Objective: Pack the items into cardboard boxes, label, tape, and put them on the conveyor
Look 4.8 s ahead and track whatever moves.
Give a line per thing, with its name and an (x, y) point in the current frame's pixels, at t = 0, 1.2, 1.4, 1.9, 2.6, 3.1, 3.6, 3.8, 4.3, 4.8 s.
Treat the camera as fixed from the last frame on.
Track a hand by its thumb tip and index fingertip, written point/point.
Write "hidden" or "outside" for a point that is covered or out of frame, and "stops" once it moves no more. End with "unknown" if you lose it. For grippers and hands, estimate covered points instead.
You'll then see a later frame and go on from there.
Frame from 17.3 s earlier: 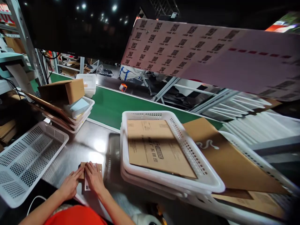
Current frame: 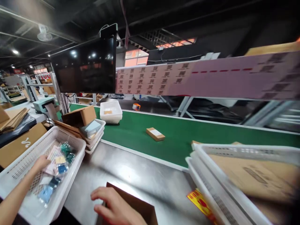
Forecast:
printed brown cardboard box: (132, 207) (118, 204) (118, 204) (118, 204) (118, 204) (124, 213) (122, 218) (123, 214) (123, 218) outside
bagged green items: (67, 153) (61, 153) (63, 158) (62, 158) (125, 208) (141, 217) (131, 224) hidden hidden hidden
bagged blue and cream items: (53, 179) (62, 167) (62, 170) (61, 172) (63, 151) (124, 205) (120, 218) hidden hidden hidden
right hand: (96, 211)/(90, 202) (75, 167)/(66, 152) (72, 163)/(58, 152) (66, 157)/(66, 156) (135, 224)/(124, 190) outside/(136, 203) outside/(139, 221) outside/(134, 222) outside/(141, 222) outside

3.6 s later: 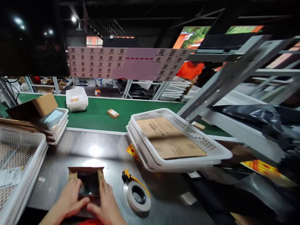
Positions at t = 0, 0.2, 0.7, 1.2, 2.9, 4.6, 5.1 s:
printed brown cardboard box: (86, 184) (87, 180) (87, 183) (99, 183) (92, 186) (80, 163) (80, 163)
yellow tape dispenser with roll: (137, 194) (137, 194) (137, 194) (135, 186) (94, 181) hidden hidden
white shipping label: (9, 177) (9, 177) (9, 177) (9, 177) (9, 177) (1, 179) (42, 186)
left hand: (85, 194)/(81, 188) (86, 185)/(87, 179) (77, 187)/(83, 179) (86, 182)/(91, 177) (81, 164)/(81, 173) (24, 168)/(28, 162) unknown
right hand: (94, 203)/(98, 179) (96, 192)/(94, 181) (101, 197)/(99, 179) (140, 189)/(134, 181) (100, 187)/(92, 179) unknown

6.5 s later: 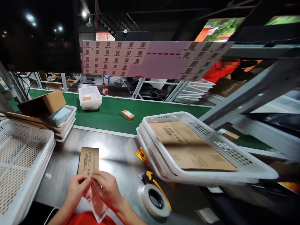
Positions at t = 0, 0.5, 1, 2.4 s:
white shipping label: (95, 201) (95, 198) (94, 196) (89, 177)
right hand: (93, 179)/(90, 178) (91, 178)/(89, 179) (91, 178)/(89, 181) (95, 167)/(95, 167)

